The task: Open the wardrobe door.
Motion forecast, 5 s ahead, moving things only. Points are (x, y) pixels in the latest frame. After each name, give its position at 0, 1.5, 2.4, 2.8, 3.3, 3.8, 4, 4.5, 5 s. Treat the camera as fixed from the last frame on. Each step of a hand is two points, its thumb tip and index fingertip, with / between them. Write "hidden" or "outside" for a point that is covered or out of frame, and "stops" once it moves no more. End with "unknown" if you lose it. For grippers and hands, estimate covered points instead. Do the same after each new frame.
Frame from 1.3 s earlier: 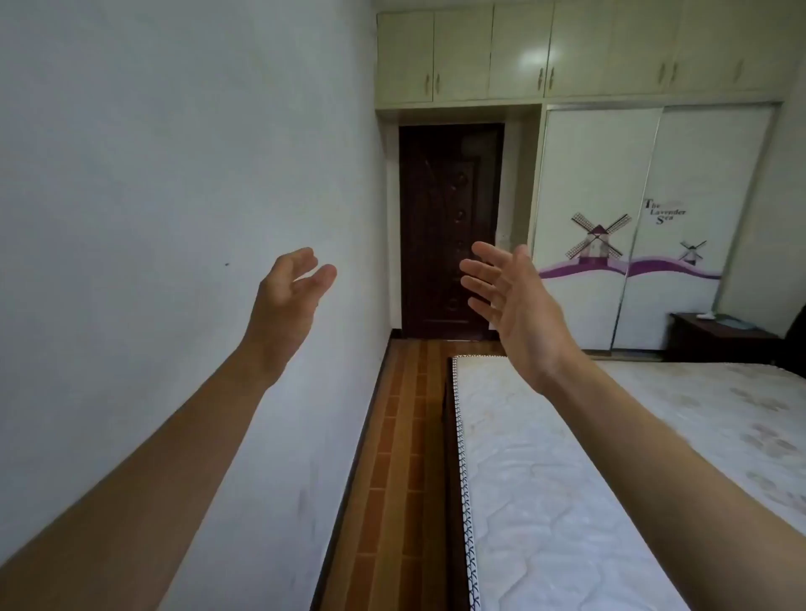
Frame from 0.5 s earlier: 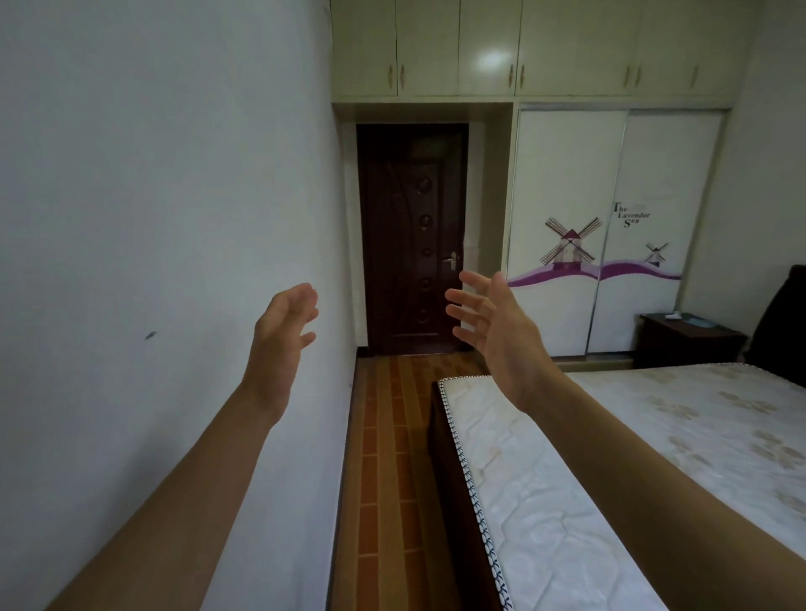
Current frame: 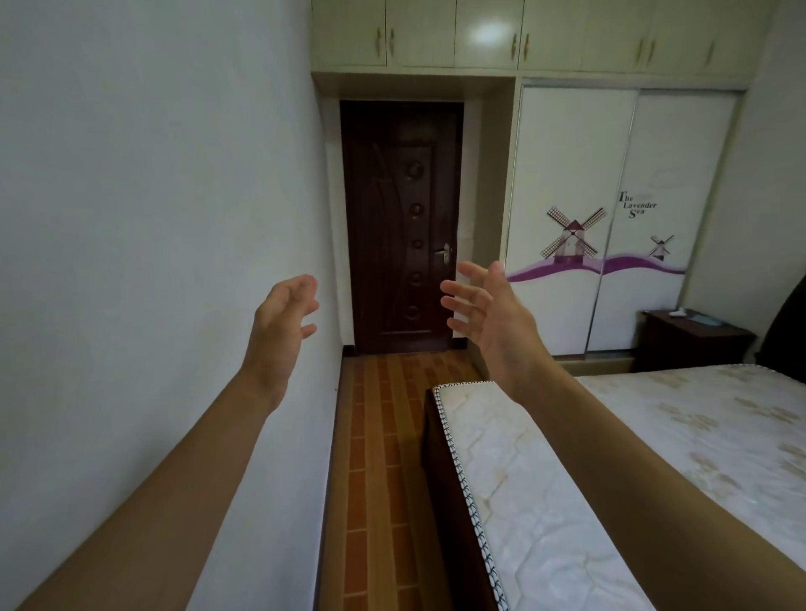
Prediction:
left hand: (313, 277)/(315, 272) (370, 216)/(373, 217) (390, 205)/(393, 206) (407, 203)/(411, 204) (452, 199)/(458, 199) (502, 201)/(508, 201) (516, 198)/(525, 199) (556, 203)/(562, 203) (588, 202)/(592, 201)
right hand: (493, 263)/(458, 263) (424, 211)/(417, 212) (429, 202)/(425, 203) (436, 197)/(436, 199) (476, 197)/(479, 200) (512, 199)/(515, 200) (524, 197)/(529, 200) (567, 202)/(570, 204) (602, 201)/(603, 203)

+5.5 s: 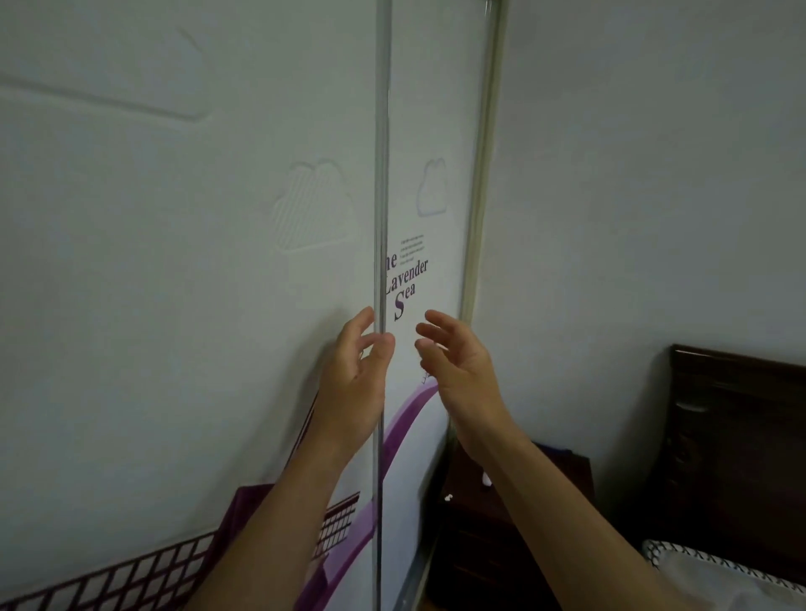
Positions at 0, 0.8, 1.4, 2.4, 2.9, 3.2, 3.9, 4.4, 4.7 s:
white sliding wardrobe door with large windmill: (189, 340) (126, 367) (191, 354) (284, 301) (307, 287) (314, 289) (337, 285) (320, 293) (320, 293)
left hand: (387, 332)/(373, 304) (419, 314)/(394, 282) (418, 308)/(410, 274) (455, 277)/(449, 253) (467, 266)/(458, 246) (472, 263)/(463, 244) (478, 248)/(472, 243) stops
right hand: (420, 337)/(423, 313) (386, 319)/(384, 307) (410, 300)/(411, 293) (457, 280)/(451, 266) (465, 268)/(461, 256) (469, 266)/(466, 253) (492, 245)/(476, 249) stops

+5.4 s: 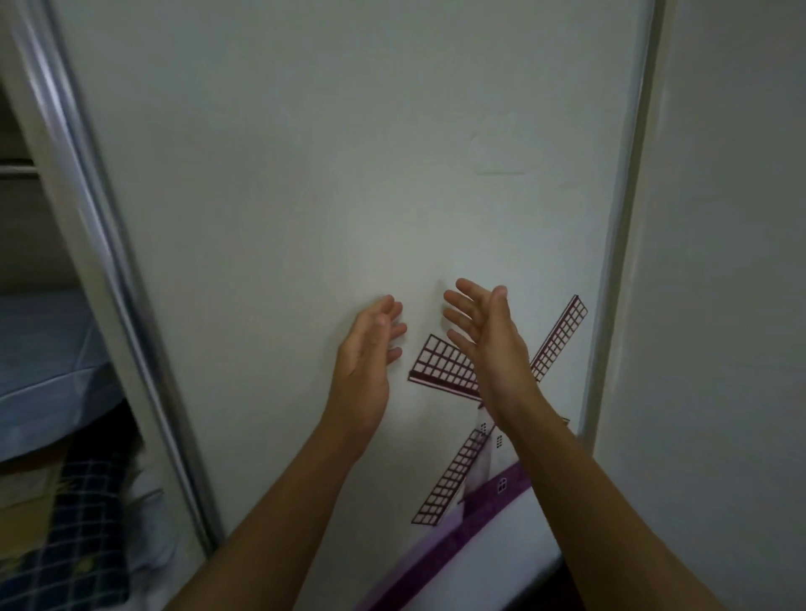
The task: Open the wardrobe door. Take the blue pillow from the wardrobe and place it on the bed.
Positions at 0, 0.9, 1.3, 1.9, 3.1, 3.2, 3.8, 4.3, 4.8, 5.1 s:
left hand: (380, 317)/(394, 296) outside outside outside outside outside outside outside outside outside
right hand: (499, 289)/(457, 282) outside outside outside outside outside outside outside outside outside

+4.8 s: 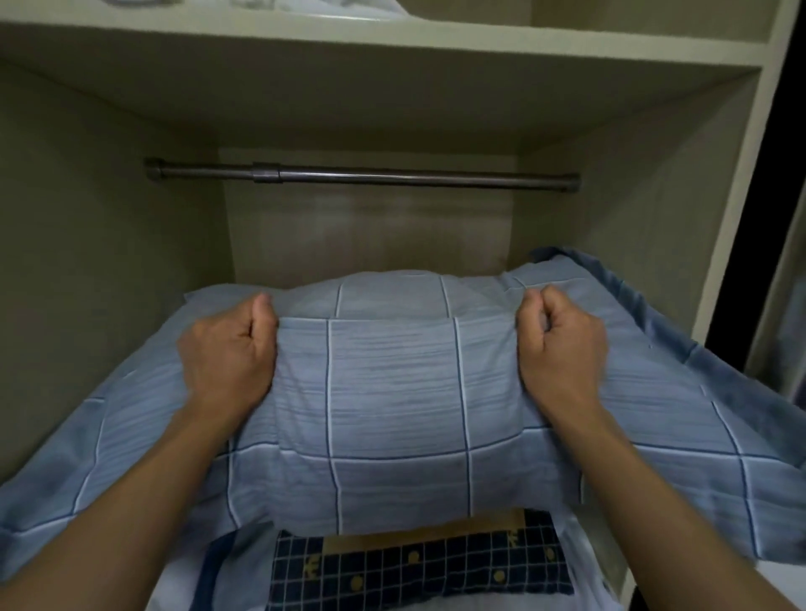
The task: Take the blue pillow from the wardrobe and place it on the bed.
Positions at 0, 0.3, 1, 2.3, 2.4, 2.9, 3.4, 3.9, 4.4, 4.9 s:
blue checked pillow: (401, 397) (393, 436) outside hidden hidden hidden hidden hidden hidden hidden
left hand: (255, 295)/(254, 342) (228, 307)/(231, 360) (217, 353)/(209, 415) unknown
right hand: (537, 293)/(543, 333) (559, 296)/(566, 349) outside unknown

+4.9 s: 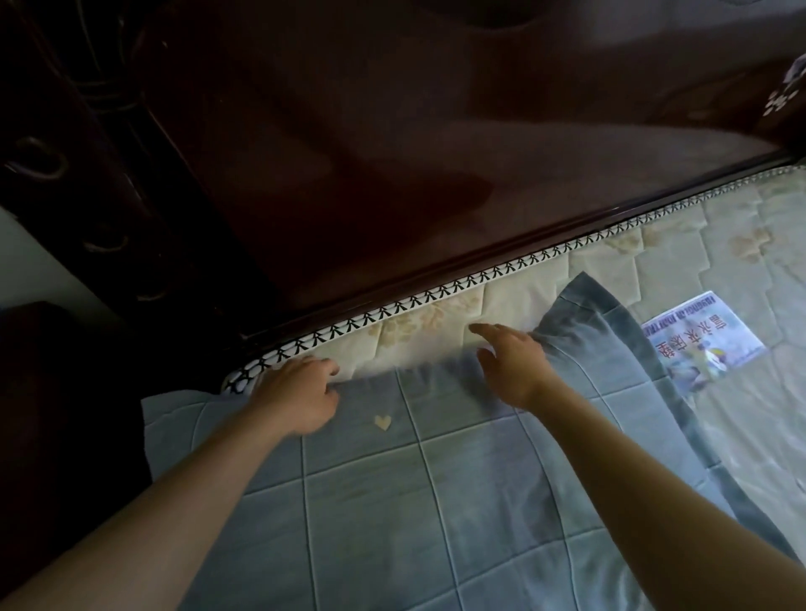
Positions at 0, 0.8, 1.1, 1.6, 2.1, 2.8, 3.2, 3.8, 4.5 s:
blue checked pillow: (435, 485) (431, 505) (421, 436) (369, 357) (363, 345) (377, 353) (373, 348) (391, 354) (374, 352)
left hand: (335, 384)/(335, 367) (340, 420)/(328, 435) (329, 357)/(325, 364) (293, 281)/(288, 277) (322, 305)/(299, 252) (282, 304)/(251, 283) (269, 295)/(251, 296) (270, 268)/(263, 295) (271, 300)/(258, 284)
right hand: (480, 350)/(470, 323) (505, 372)/(499, 370) (552, 298)/(542, 290) (477, 229)/(464, 218) (444, 252)/(465, 211) (480, 250)/(492, 227) (488, 225)/(487, 220) (534, 254)/(535, 262) (470, 239)/(484, 213)

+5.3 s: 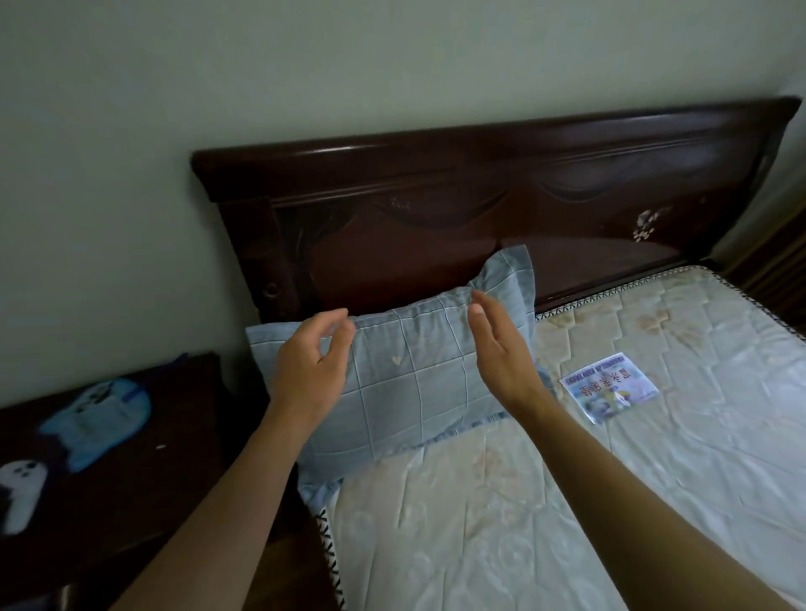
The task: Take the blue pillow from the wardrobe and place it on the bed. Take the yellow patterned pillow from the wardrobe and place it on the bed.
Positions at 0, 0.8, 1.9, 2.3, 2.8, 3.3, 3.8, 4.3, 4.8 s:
left hand: (347, 320)/(349, 310) outside unknown
right hand: (474, 307)/(474, 289) (454, 586)/(385, 424) unknown

